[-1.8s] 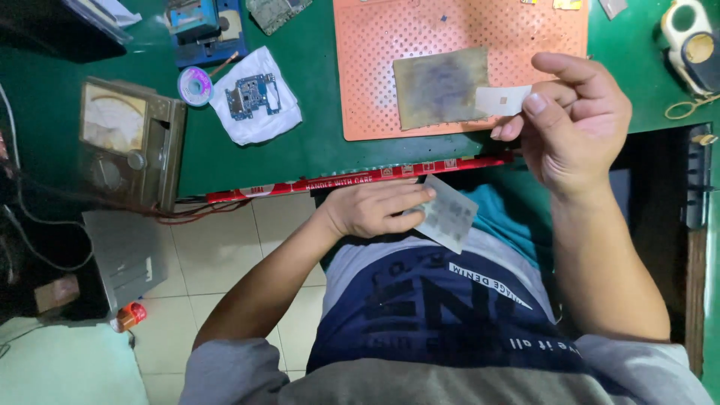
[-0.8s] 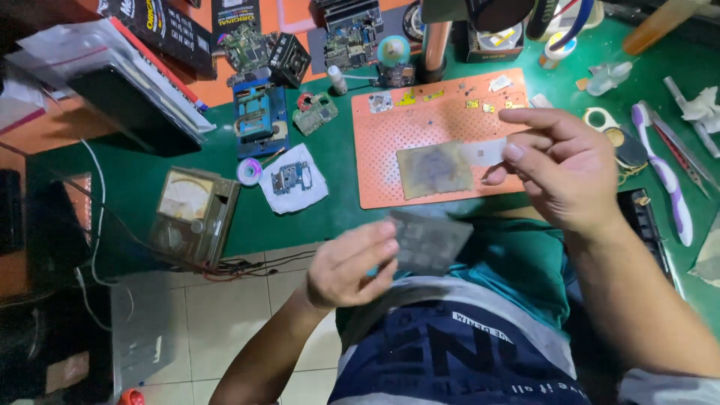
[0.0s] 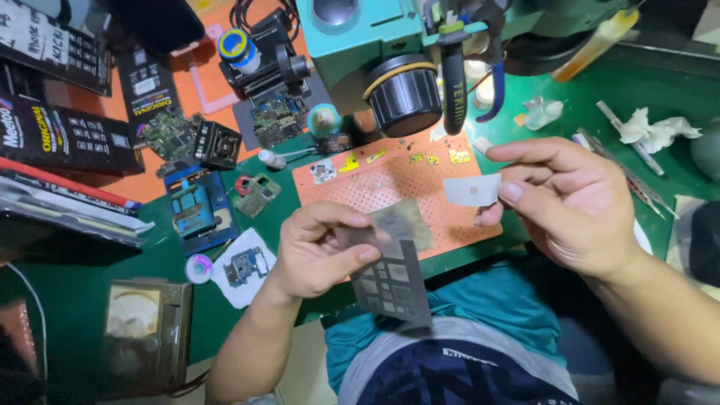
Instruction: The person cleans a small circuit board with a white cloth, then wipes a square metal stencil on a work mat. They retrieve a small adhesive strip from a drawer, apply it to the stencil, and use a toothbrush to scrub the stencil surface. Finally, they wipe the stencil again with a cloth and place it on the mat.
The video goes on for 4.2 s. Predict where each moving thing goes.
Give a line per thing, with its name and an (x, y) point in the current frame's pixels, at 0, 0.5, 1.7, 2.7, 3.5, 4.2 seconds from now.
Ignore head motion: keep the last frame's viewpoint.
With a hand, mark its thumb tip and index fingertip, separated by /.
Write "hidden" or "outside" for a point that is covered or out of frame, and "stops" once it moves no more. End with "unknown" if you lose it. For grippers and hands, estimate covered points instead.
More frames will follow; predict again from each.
square metal stencil: (386, 277) (389, 238) (399, 237) (366, 208) (374, 212) (371, 215)
white adhesive strip with a tiny chip: (472, 190) (459, 195) (499, 178) (507, 171) (490, 185) (475, 197)
left hand: (371, 252)/(362, 224) (379, 247)/(368, 204) (381, 238)/(355, 172) (353, 215)/(313, 180) (360, 219)/(324, 163) (361, 215)/(323, 163)
right hand: (505, 193)/(492, 156) (480, 198)/(474, 164) (516, 181)/(513, 147) (517, 177)/(512, 144) (504, 188)/(500, 157) (489, 199)/(481, 170)

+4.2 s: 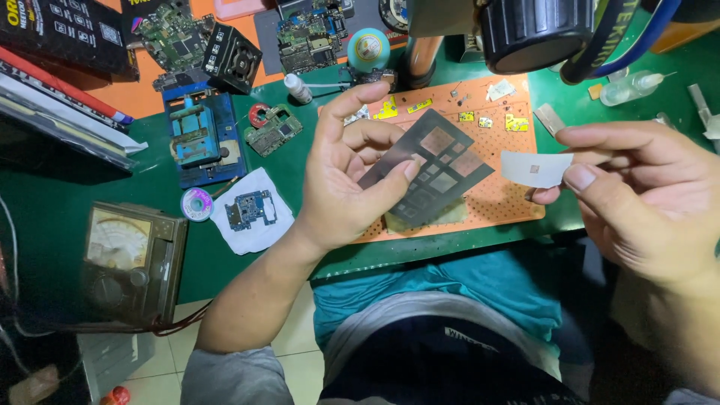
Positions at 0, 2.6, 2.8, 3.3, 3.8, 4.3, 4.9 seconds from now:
square metal stencil: (428, 168) (414, 202) (407, 198) (405, 198) (400, 203) (402, 203) (406, 201)
white adhesive strip with a tiny chip: (536, 169) (571, 196) stops
purple and white toothbrush: hidden hidden (465, 208) (444, 217) (453, 230) (459, 209) (464, 209)
left hand: (415, 166)/(380, 92) (426, 240)/(387, 186) (421, 238)/(372, 189) (422, 236)/(357, 194) (421, 239)/(353, 197) stops

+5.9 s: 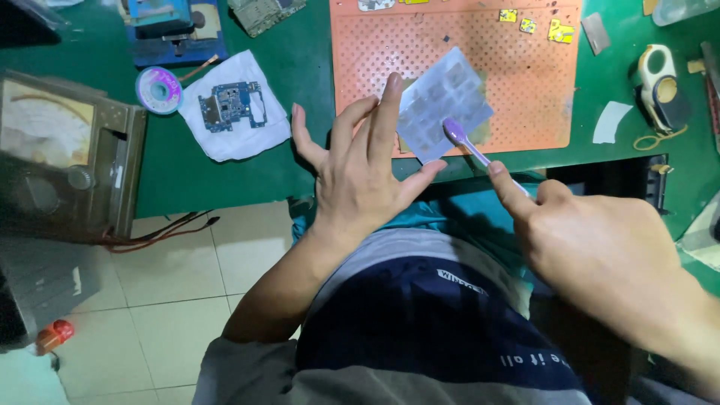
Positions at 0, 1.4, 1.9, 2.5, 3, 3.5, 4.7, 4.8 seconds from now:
square metal stencil: (443, 106) (434, 107) (441, 104) (442, 108) (441, 113) (449, 134) (433, 136) (438, 134)
purple and white toothbrush: (484, 160) (490, 129) (490, 142) (469, 156) (568, 142) (546, 137) (490, 156) (573, 138)
left hand: (447, 159)/(393, 86) (444, 160)/(387, 85) (443, 161)/(385, 84) (443, 160)/(386, 84) (445, 166)/(391, 96) (413, 164)/(429, 161) (424, 161)/(426, 177) (411, 161)/(430, 174)
right hand: (536, 219)/(494, 155) (526, 196)/(501, 132) (530, 214)/(493, 150) (514, 222)/(474, 160) (597, 226)/(582, 157) (579, 218)/(568, 149) (526, 222)/(499, 163) (602, 210)/(608, 149)

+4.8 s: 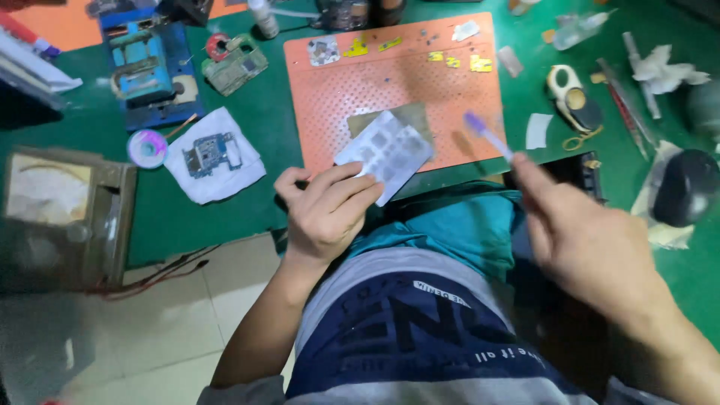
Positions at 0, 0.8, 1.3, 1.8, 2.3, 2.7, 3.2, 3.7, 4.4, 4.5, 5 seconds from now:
square metal stencil: (385, 155) (370, 143) (371, 140) (360, 144) (360, 145) (332, 143) (363, 178) (371, 161) (362, 169) (344, 174) (329, 168)
purple and white toothbrush: (503, 147) (620, 120) stops
crumpled white wiping cloth: (666, 72) (662, 69) (392, 135) (377, 134) (376, 135) (442, 121) (406, 112) (389, 148) (387, 176) (380, 194) (393, 111)
left hand: (366, 179)/(384, 189) (350, 170)/(366, 183) (369, 177)/(378, 192) (371, 180)/(373, 195) (373, 181)/(372, 197) (321, 186)/(302, 172) (361, 207)/(346, 196) (351, 204)/(335, 196) (344, 210)/(326, 202) (323, 208)/(304, 201) (318, 203)/(276, 179)
right hand: (538, 204)/(534, 154) (689, 73)/(679, 56) (403, 181)/(382, 160) (388, 158)/(373, 150) (383, 155)/(369, 152) (464, 140)/(455, 124) (380, 179)/(366, 172) (379, 206)/(360, 199) (382, 214)/(365, 210) (389, 219)/(372, 213) (385, 140)/(378, 136)

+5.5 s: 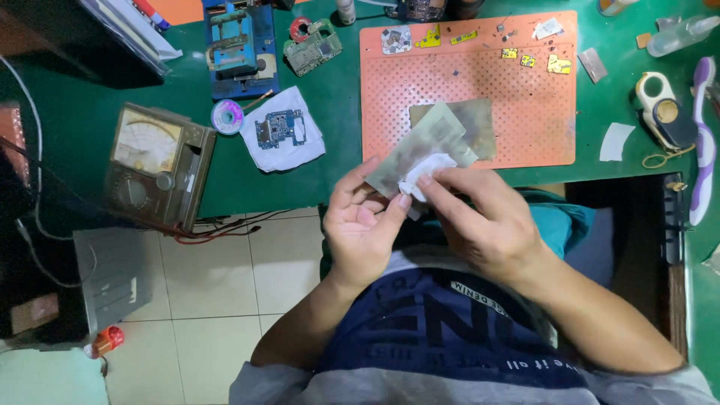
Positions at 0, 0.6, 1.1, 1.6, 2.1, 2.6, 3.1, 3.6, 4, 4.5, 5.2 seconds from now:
square metal stencil: (422, 154) (422, 188) (407, 186) (440, 196) (432, 184) (456, 202) (438, 194) (441, 195) (446, 199) (486, 214) (503, 224)
white adhesive strip with a tiny chip: (614, 142) (614, 142) (614, 142) (614, 142) (614, 142) (614, 142) (614, 142) (614, 142) (615, 144) (626, 179) (531, 226)
crumpled white wiping cloth: (428, 172) (445, 141) (426, 185) (474, 223) (508, 165) (513, 154) outside stops
left hand: (405, 196)/(374, 157) (413, 210)/(394, 175) (400, 206)/(375, 173) (406, 224)/(429, 234) (406, 199)/(401, 178) (426, 213)/(422, 193) (414, 208)/(408, 188) (418, 211)/(414, 193) (420, 214)/(416, 194) (462, 208)/(473, 197) (505, 220)/(514, 220)
right hand: (442, 187)/(438, 171) (448, 188)/(431, 171) (448, 207)/(428, 188) (484, 197)/(483, 181) (538, 181)/(536, 169) (553, 194)/(534, 177) (658, 143)/(664, 114) (658, 144)/(654, 117) (643, 134)/(633, 137) (666, 179)/(658, 179) (550, 233)/(549, 223)

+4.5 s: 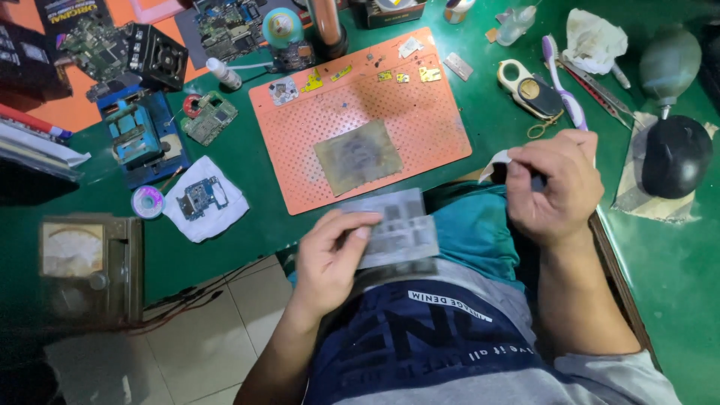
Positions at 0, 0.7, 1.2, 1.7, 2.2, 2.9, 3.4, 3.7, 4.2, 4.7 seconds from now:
square metal stencil: (389, 228) (403, 234) (374, 215) (366, 205) (384, 198) (386, 211) (402, 222) (407, 229) stops
white adhesive strip with a tiny chip: (495, 164) (423, 231) (407, 225) (448, 188) (417, 217) (450, 179) hidden hidden hidden hidden
left hand: (366, 230)/(374, 217) (401, 231)/(414, 227) (383, 229)/(382, 228) (354, 217)/(360, 195) (388, 217)/(390, 206) (372, 218)/(377, 194) (387, 227)/(393, 205) stops
right hand: (518, 158)/(514, 159) (430, 235)/(429, 227) (428, 220)/(428, 192) (466, 184)/(472, 158) (438, 205)/(436, 187) (459, 178)/(462, 163) (423, 220)/(416, 197) (425, 225)/(416, 201) stops

